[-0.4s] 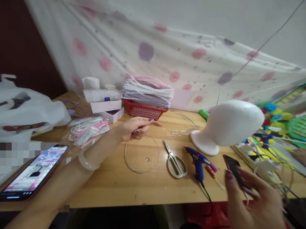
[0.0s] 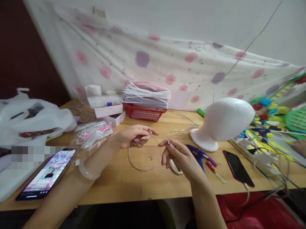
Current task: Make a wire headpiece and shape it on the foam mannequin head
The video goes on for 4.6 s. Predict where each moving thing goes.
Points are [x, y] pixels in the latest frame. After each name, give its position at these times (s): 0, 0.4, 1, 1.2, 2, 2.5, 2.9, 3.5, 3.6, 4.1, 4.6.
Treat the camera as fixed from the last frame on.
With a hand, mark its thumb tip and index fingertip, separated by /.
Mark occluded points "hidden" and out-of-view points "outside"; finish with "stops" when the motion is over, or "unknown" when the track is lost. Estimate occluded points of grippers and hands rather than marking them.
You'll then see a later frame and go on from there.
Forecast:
short thin silver wire strand: [156, 139] [158, 146] [161, 152] [161, 152] [154, 135] [149, 135] [148, 136] [154, 137] [154, 136] [154, 138] [157, 135]
left hand: [145, 135]/[149, 136] [148, 147]/[149, 148] [156, 150]/[145, 159] [155, 152]/[146, 160] [135, 132]/[132, 136] [133, 134]/[132, 134] [132, 136]/[133, 136] [131, 135]/[143, 131] [131, 135]/[143, 130] [135, 135]/[144, 136] [147, 132]/[149, 138]
right hand: [157, 141]/[151, 146] [152, 147]/[150, 153] [151, 150]/[153, 163] [152, 152]/[155, 166] [158, 136]/[154, 142] [154, 137]/[148, 137] [153, 138]/[148, 139] [152, 138]/[148, 138] [152, 138]/[147, 138] [153, 139]/[148, 139] [155, 138]/[150, 137]

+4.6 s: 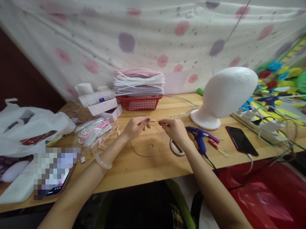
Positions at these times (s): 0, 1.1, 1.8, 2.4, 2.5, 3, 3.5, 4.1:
short thin silver wire strand: [154, 122] [153, 124] [155, 124] [155, 124] [155, 124] [157, 127] [159, 129] [158, 126]
left hand: [142, 119]/[146, 126] [141, 118]/[142, 128] [145, 121]/[145, 120] [142, 121]/[144, 120] [142, 121]/[145, 119] [145, 124]/[150, 122] [143, 123]/[148, 122] [142, 122]/[147, 119]
right hand: [154, 125]/[149, 124] [153, 126]/[149, 125] [153, 126]/[149, 126] [152, 127]/[150, 125] [153, 127]/[150, 127] [153, 127]/[149, 127] [158, 133]/[156, 129] [178, 144]/[175, 142]

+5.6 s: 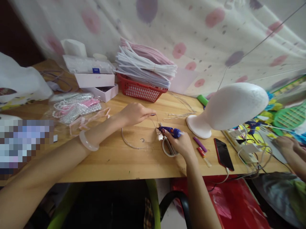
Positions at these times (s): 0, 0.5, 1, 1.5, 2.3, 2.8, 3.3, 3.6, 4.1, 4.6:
blue hot glue gun: [172, 132] [172, 132] [171, 132] [174, 127] [174, 124] [173, 125] [176, 126] [179, 127] [191, 129] [186, 134]
right hand: [156, 131]/[159, 139] [155, 131]/[160, 140] [154, 131]/[159, 138] [159, 125]/[162, 135] [157, 124]/[161, 131] [156, 125]/[160, 133] [157, 126]/[160, 134] [159, 126]/[161, 134] [174, 125]/[172, 129] [174, 136]/[177, 135]

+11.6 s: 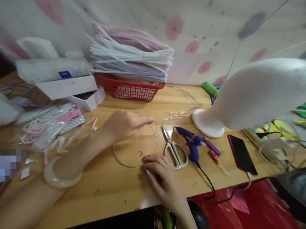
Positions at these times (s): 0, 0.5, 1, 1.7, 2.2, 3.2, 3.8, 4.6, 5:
short thin silver wire strand: [153, 128] [156, 128] [155, 128] [155, 128] [156, 127] [156, 129] [155, 128] [154, 127] [146, 125]
left hand: [137, 123]/[145, 121] [144, 121]/[147, 120] [144, 122]/[145, 121] [144, 121]/[146, 121] [142, 122]/[145, 120] [141, 122]/[146, 121] [141, 123]/[145, 121] [142, 124]/[147, 120] [126, 127]/[128, 125]
right hand: [141, 170]/[134, 169] [141, 169]/[134, 169] [140, 169]/[134, 169] [140, 169]/[134, 169] [140, 169]/[134, 169] [140, 170]/[133, 170] [161, 152]/[158, 147] [151, 128]/[149, 133] [150, 129]/[148, 133]

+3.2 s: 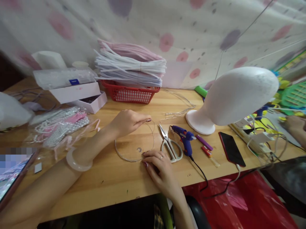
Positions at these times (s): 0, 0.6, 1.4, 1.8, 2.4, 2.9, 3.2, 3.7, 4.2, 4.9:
short thin silver wire strand: [152, 127] [151, 126] [150, 125] [144, 124] [137, 124] stops
left hand: [139, 121]/[143, 120] [139, 121]/[142, 120] [140, 122]/[144, 119] [127, 124]/[128, 123] [113, 131]/[114, 131] [108, 132]/[109, 134] [108, 133]/[107, 136] [110, 133]/[109, 136] stops
right hand: [139, 163]/[133, 163] [156, 145]/[154, 142] [148, 126]/[147, 131] [148, 127]/[146, 131] [147, 128]/[146, 132] [147, 127]/[145, 132] [147, 127]/[146, 132] [145, 126]/[145, 132] [145, 124]/[146, 132] [148, 126]/[144, 124]

